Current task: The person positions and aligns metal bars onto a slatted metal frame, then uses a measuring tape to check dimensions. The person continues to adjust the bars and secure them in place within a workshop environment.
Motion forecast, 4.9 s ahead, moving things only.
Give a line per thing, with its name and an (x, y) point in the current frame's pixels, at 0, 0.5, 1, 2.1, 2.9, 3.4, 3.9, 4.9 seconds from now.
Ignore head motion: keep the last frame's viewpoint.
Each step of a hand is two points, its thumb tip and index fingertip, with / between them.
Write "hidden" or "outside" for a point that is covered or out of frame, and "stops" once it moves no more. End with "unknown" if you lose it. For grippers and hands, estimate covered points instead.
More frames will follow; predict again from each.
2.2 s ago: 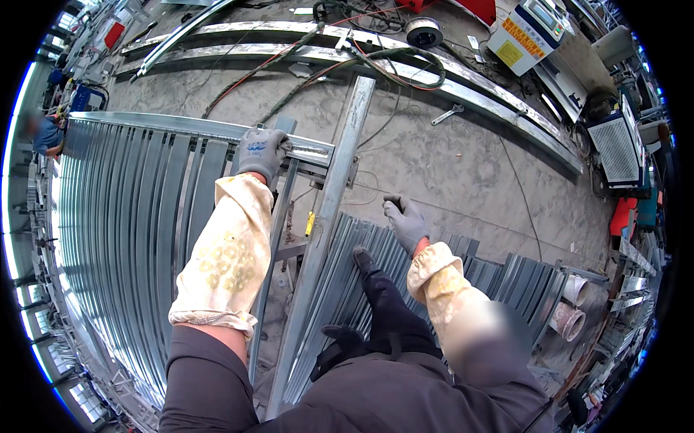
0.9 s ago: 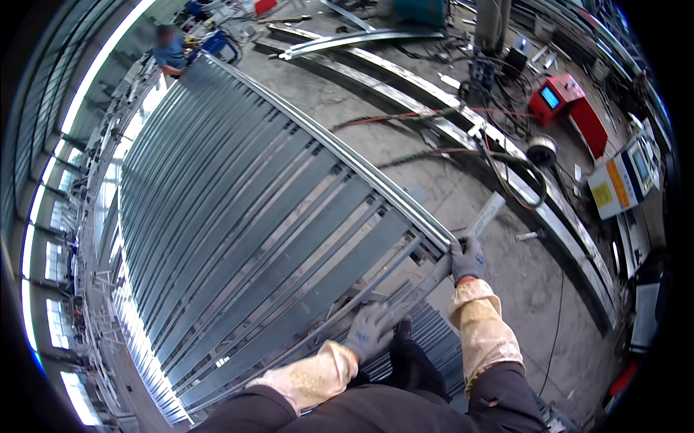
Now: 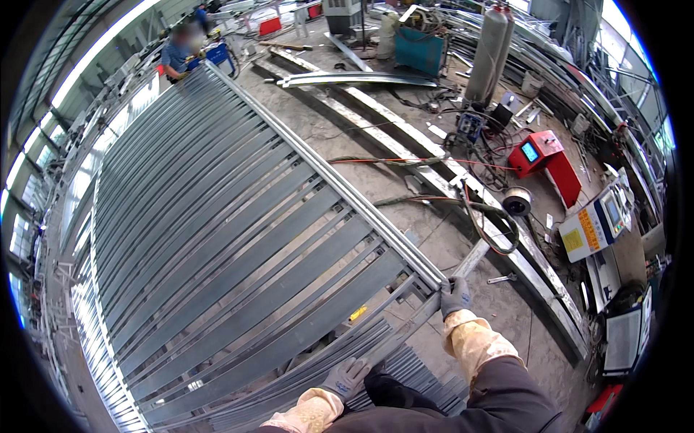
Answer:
long square metal tube: (380, 352) (380, 352) (380, 351) (380, 352) (379, 353) (379, 353) (372, 357) (362, 365)
measuring tape: (323, 165) (322, 165) (320, 165) (318, 165) (318, 165) (318, 165) (313, 158) (304, 153)

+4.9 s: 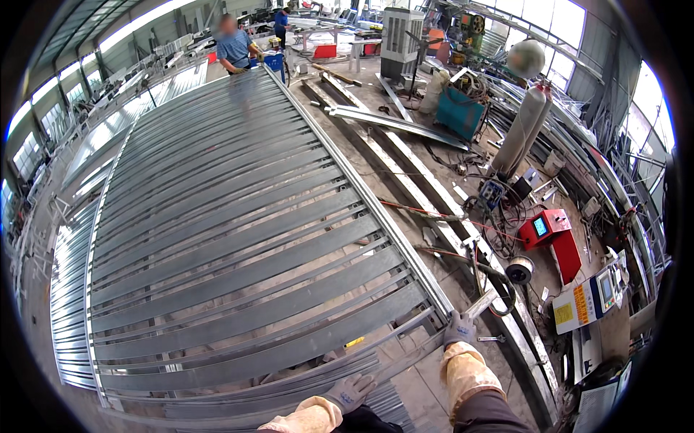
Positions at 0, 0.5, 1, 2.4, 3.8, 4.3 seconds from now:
long square metal tube: (363, 384) (352, 390) (354, 389) (331, 388) (320, 399) (320, 399)
measuring tape: (356, 179) (352, 181) (347, 182) (322, 203) (272, 235) (260, 161)
left hand: (365, 396)/(374, 383) (365, 397)/(375, 383) (365, 396)/(375, 383) (365, 396)/(366, 376) (329, 374)/(337, 374) (302, 374)/(309, 376)
right hand: (452, 322)/(453, 315) (449, 325)/(451, 318) (449, 324)/(454, 322) (421, 350)/(425, 349) (345, 383)/(342, 385) (136, 228)/(149, 190)

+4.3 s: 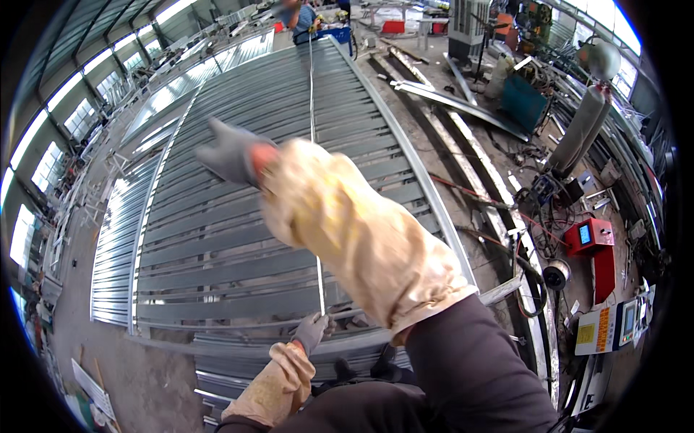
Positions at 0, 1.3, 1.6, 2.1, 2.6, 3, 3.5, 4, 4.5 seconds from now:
measuring tape: (313, 124) (311, 185) (317, 202) (316, 215) stops
left hand: (322, 318)/(328, 321) (319, 333)/(319, 340) stops
right hand: (205, 164)/(217, 139) (447, 265)/(461, 264) (448, 264)/(462, 266) (450, 264)/(462, 266) (450, 264)/(463, 265) (450, 265)/(463, 264) (450, 264)/(463, 260) (494, 262)/(499, 254) (482, 274)/(486, 264)

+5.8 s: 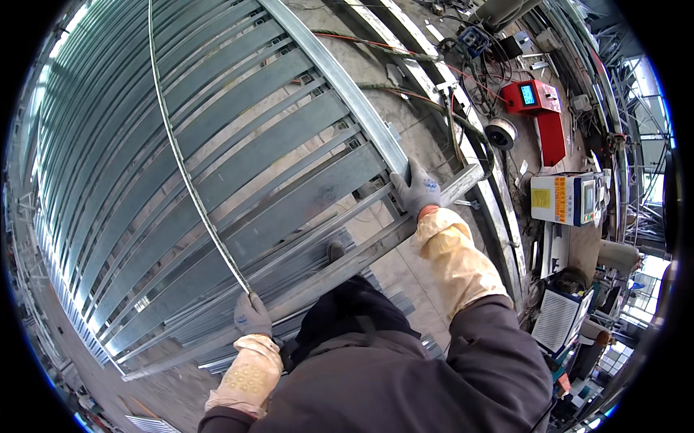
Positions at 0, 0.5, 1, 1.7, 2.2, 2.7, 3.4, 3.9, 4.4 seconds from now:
measuring tape: (175, 146) (173, 148) (216, 114) hidden hidden hidden hidden hidden hidden
left hand: (254, 295)/(252, 295) (252, 294)/(250, 291) (255, 292)/(252, 288) (262, 286)/(254, 281) (255, 354)/(240, 351) (266, 397)/(267, 392) (252, 413)/(254, 410) (253, 416)/(256, 413) (187, 427)/(188, 425)
right hand: (394, 175)/(411, 158) (392, 172)/(407, 158) (403, 165)/(409, 157) (402, 162)/(410, 159) (303, 163)/(321, 123) (167, 363)/(141, 356) (226, 331)/(225, 306) (147, 369)/(137, 357) (125, 362)/(122, 352)

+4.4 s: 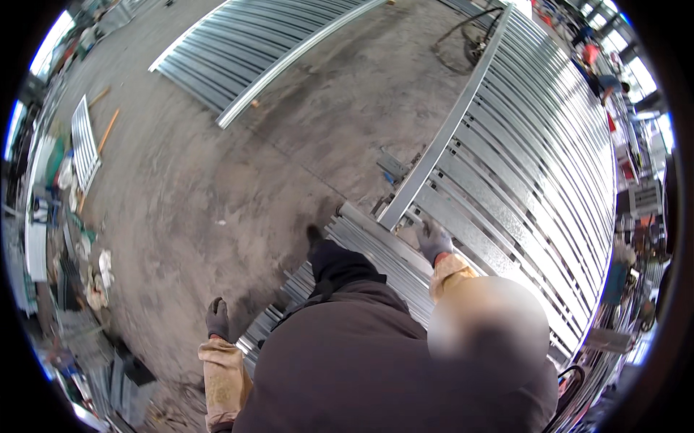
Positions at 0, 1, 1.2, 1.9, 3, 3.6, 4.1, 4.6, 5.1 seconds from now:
left hand: (221, 302)/(221, 298) (229, 143)/(229, 145) (254, 91)/(253, 94) (367, 55)/(367, 58) (487, 50)/(502, 54) (490, 48)/(499, 55) (486, 52)/(495, 57) (507, 57)/(515, 60) (505, 60)/(512, 64)
right hand: (418, 229)/(424, 220) (416, 169)/(441, 166) (417, 164)/(443, 171) (407, 172)/(429, 183) (463, 133)/(440, 136) (460, 135)/(438, 135) (448, 140)/(427, 140) (436, 147)/(423, 151) (474, 117)/(464, 126)

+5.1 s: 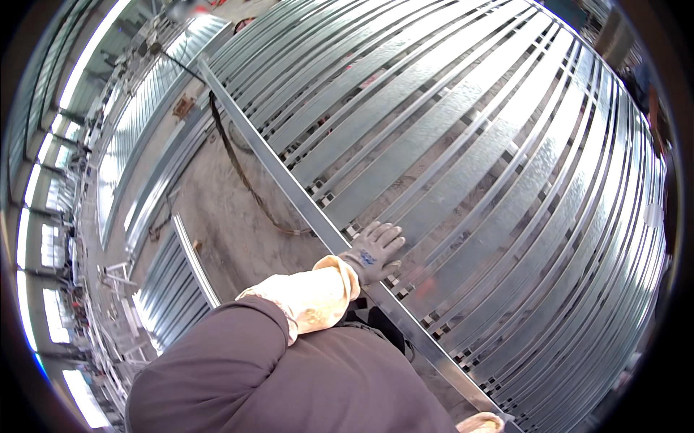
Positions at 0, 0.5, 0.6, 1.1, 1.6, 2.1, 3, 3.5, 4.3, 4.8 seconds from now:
thin metal bar: hidden hidden hidden hidden hidden hidden hidden hidden (529, 430) (531, 414)
left hand: (397, 265)/(402, 239) (377, 272)/(386, 246) (334, 247)/(339, 221) (227, 235)/(228, 231) (235, 218)/(237, 214) (306, 249)/(322, 243) (384, 305)/(414, 302) (446, 354)/(474, 351) outside (533, 424)/(549, 422)
right hand: (503, 389)/(502, 391) (466, 362)/(457, 357) (454, 337)/(444, 332) (433, 303)/(430, 298) (332, 288)/(348, 285) (268, 378)/(266, 375) (504, 400)/(497, 394) (499, 402)/(489, 396) (474, 413)/(470, 412) (489, 398)/(487, 402)

